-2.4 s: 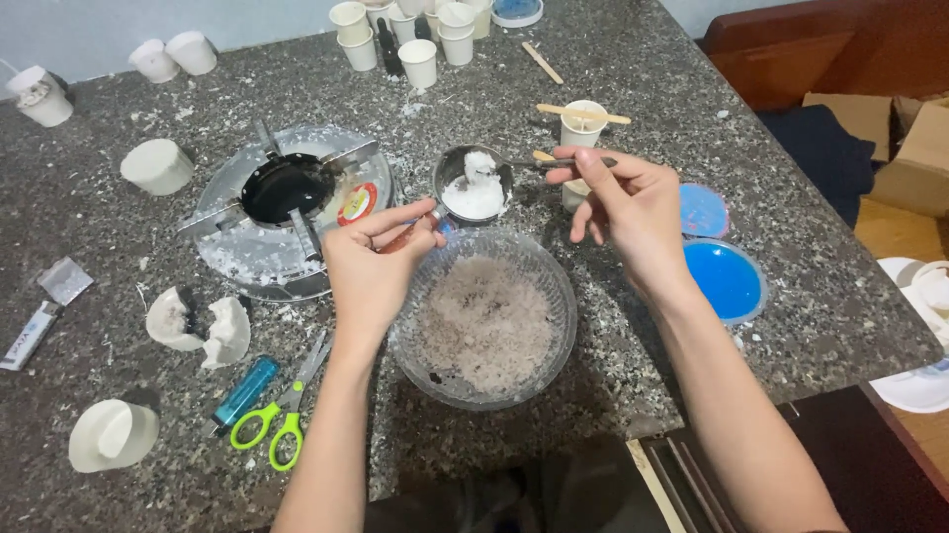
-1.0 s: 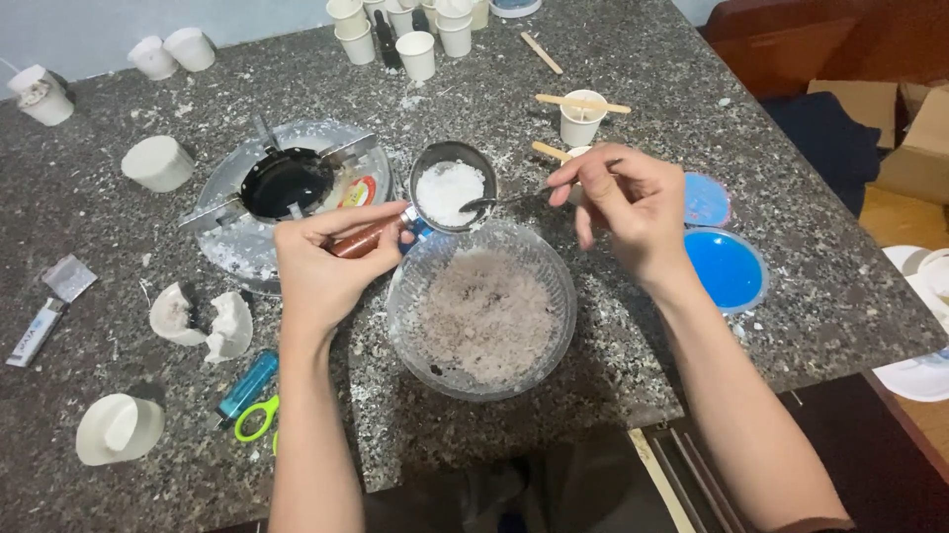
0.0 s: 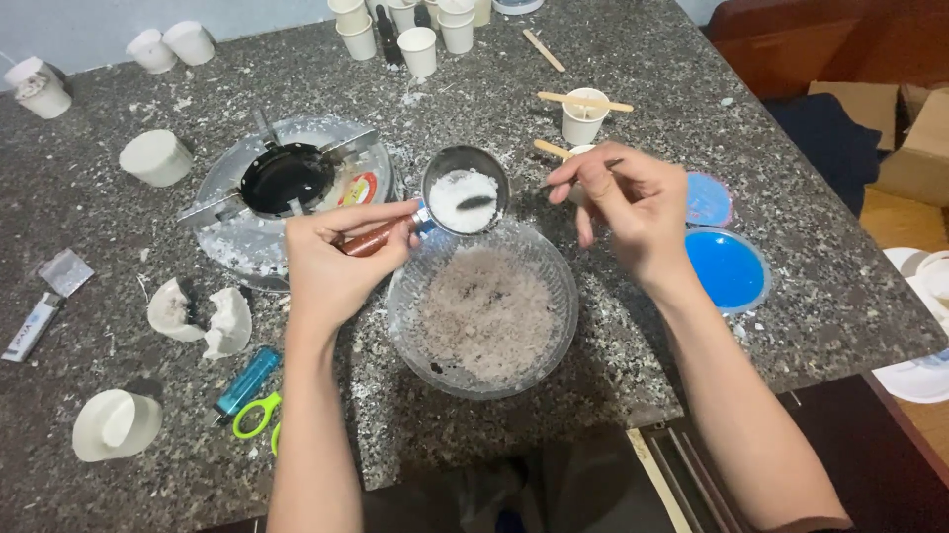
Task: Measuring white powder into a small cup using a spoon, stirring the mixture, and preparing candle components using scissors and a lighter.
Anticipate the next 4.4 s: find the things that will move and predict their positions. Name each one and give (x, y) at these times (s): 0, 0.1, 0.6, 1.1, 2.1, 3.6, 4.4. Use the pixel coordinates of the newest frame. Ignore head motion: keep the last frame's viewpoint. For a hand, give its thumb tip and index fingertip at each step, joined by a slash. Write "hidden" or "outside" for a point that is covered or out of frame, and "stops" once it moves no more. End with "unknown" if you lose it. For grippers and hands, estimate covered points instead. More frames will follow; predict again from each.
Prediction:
small metal pot with wooden handle: (464, 190) (472, 194) (469, 191) (437, 158) (480, 171) (476, 183) (473, 306)
metal spoon: (507, 194) (508, 212) (505, 181) (516, 217) (492, 268) (506, 176) (505, 279)
left hand: (410, 232)/(412, 202) (414, 234)/(417, 205) (414, 230)/(414, 202) (384, 207)/(388, 180) (438, 212)/(434, 185) (427, 221)/(433, 195) (417, 326)/(406, 311)
right hand: (581, 154)/(555, 175) (565, 170)/(544, 196) (576, 154)/(552, 172) (553, 168)/(539, 189) (516, 218)/(513, 238) (579, 138)/(556, 148) (570, 293)/(571, 283)

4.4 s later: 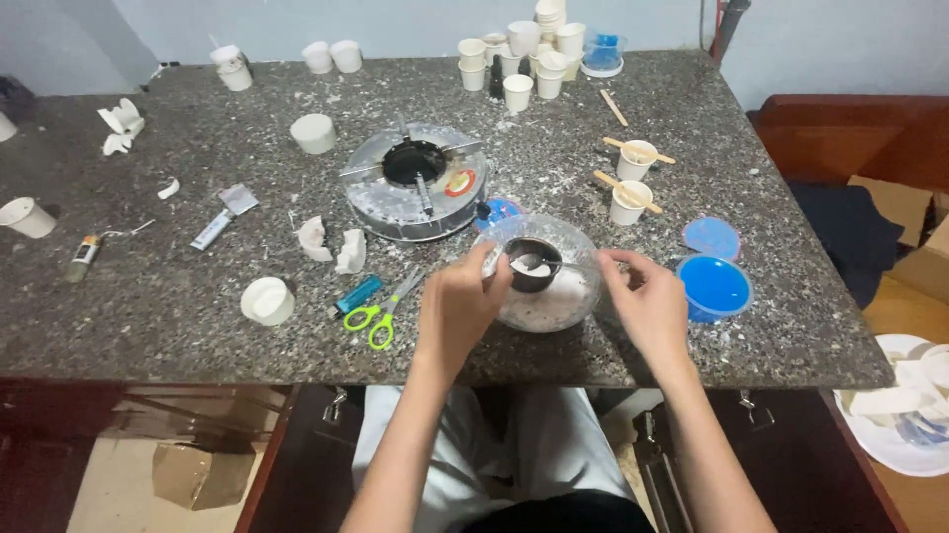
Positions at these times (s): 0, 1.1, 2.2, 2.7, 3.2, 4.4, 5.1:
small metal pot with wooden handle: (531, 264) (565, 222) stops
clear bowl of white powder: (538, 277) (531, 263) (531, 263) (531, 263) (531, 263) (542, 260) (580, 227)
teal lighter: (356, 296) (348, 298) (486, 284) (797, 287) (783, 286) (764, 285) (729, 300)
blue candle in plastic cup: (713, 287) (713, 287) (713, 287) (713, 287) (713, 287) (707, 288) (668, 311)
left hand: (499, 260)/(492, 253) (341, 310)/(332, 300) (444, 307)/(410, 266) (377, 358)/(328, 313) (414, 360)/(395, 317) (489, 286)/(486, 276) (531, 265)/(520, 255)
right hand: (600, 260)/(601, 258) (567, 313)/(556, 302) (486, 298)/(477, 250) (787, 290)/(766, 276) (767, 289)/(757, 282) (743, 280)/(745, 315) (704, 302)/(710, 321)

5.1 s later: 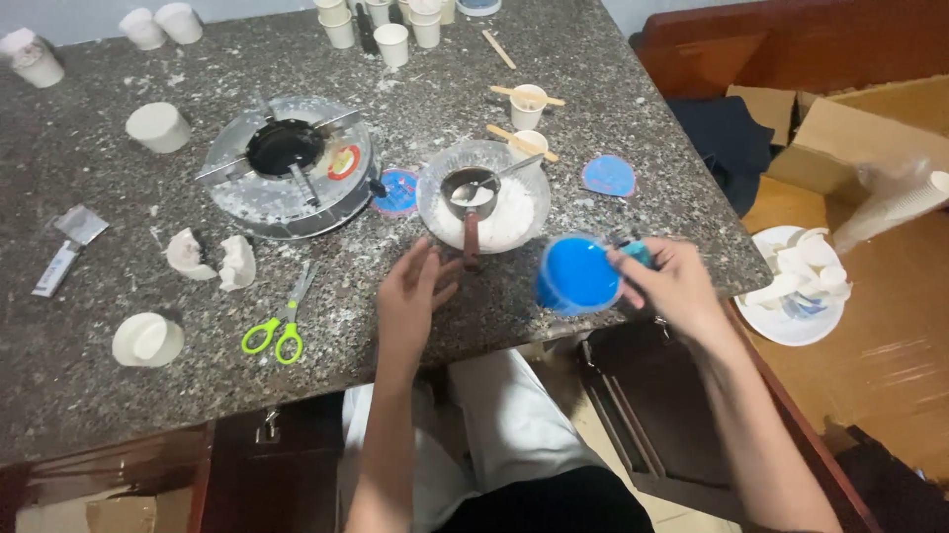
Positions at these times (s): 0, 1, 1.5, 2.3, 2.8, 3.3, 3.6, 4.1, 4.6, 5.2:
teal lighter: (635, 253) (403, 278) (416, 295) (425, 300) stops
blue candle in plastic cup: (580, 274) (353, 287) stops
green-handled scissors: (286, 317) (286, 317) (292, 322) (297, 339) (300, 345) (299, 334) (299, 332) (319, 332) (341, 327) (400, 251)
left hand: (437, 252)/(427, 238) (254, 395)/(253, 368) (283, 352)/(269, 327) (293, 370)/(273, 336) (305, 372)/(267, 335) (295, 362)/(263, 336) (294, 358)/(265, 334) (314, 358)/(288, 332) (328, 356)/(304, 328) (342, 343)/(286, 306)
right hand: (612, 259)/(619, 278) (394, 275)/(391, 289) (420, 302)/(423, 274) (359, 378)/(351, 372) (325, 373)/(310, 367) (309, 350)/(314, 385) (350, 314)/(313, 361) (327, 344)/(329, 360) (334, 349)/(342, 361) (400, 267)/(403, 282)

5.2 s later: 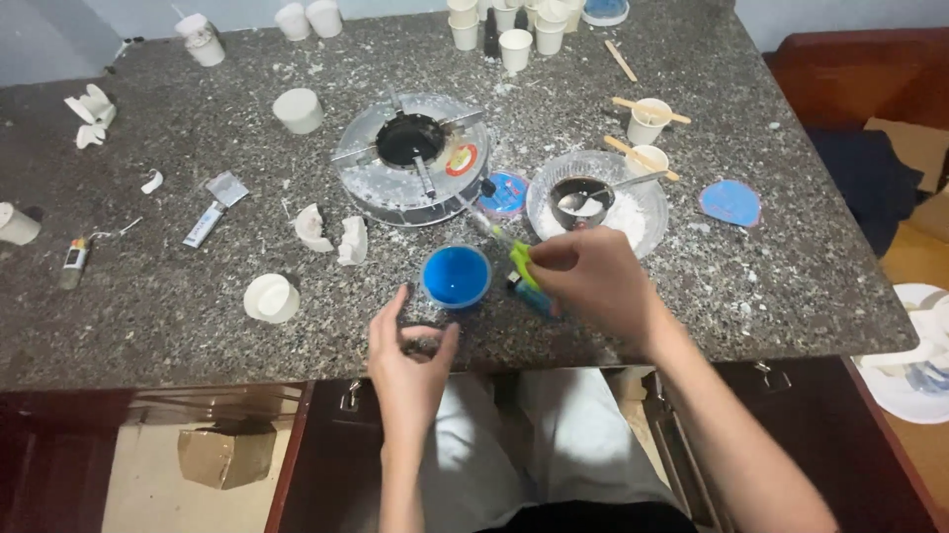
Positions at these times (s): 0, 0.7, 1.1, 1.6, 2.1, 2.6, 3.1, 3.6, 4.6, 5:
green-handled scissors: (512, 249) (484, 273) (476, 268) (473, 268) (470, 272) (455, 277) (459, 280) (479, 275) (482, 286) (482, 286)
left hand: (447, 329)/(403, 286) (480, 300)/(415, 266) stops
right hand: (520, 265)/(518, 279) (510, 294)/(521, 264) (502, 283)/(501, 247) (502, 279)/(498, 243) (496, 272)/(488, 250) (474, 256)/(485, 268) (490, 260)/(496, 271) (510, 275)/(503, 260) (498, 298)/(515, 284) (502, 301)/(513, 279)

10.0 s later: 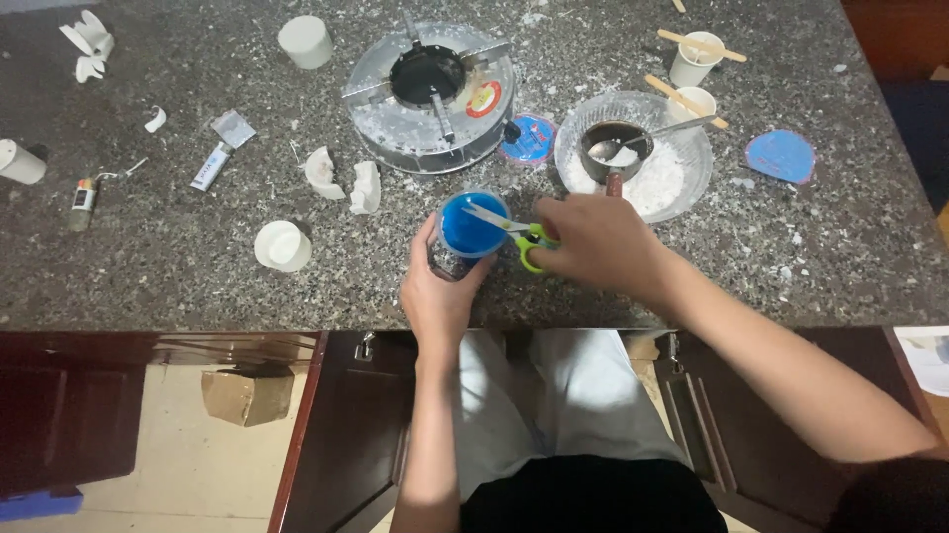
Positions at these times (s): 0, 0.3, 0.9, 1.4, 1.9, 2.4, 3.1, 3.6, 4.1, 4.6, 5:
green-handled scissors: (517, 230) (525, 236) (521, 255) (490, 267) (456, 295) (461, 297) (473, 288) (470, 243) (431, 245) (415, 252) (421, 246)
left hand: (494, 250)/(429, 212) (447, 281)/(410, 235) (466, 305)/(459, 276) (478, 319)/(481, 297) (446, 325)/(452, 299) (472, 330)/(457, 297) (475, 324)/(448, 292) (471, 280)/(455, 256) (429, 280)/(402, 260) (395, 282)/(374, 254) (398, 275)/(369, 251)
right hand: (530, 247)/(554, 234) (539, 262)/(566, 260) (528, 283)/(555, 286) (492, 299)/(494, 290) (462, 327)/(470, 284) (484, 310)/(466, 319) (480, 298)/(479, 282) (482, 220)/(482, 239) (591, 166)/(586, 137) (607, 193)/(597, 174) (597, 211)/(588, 197)

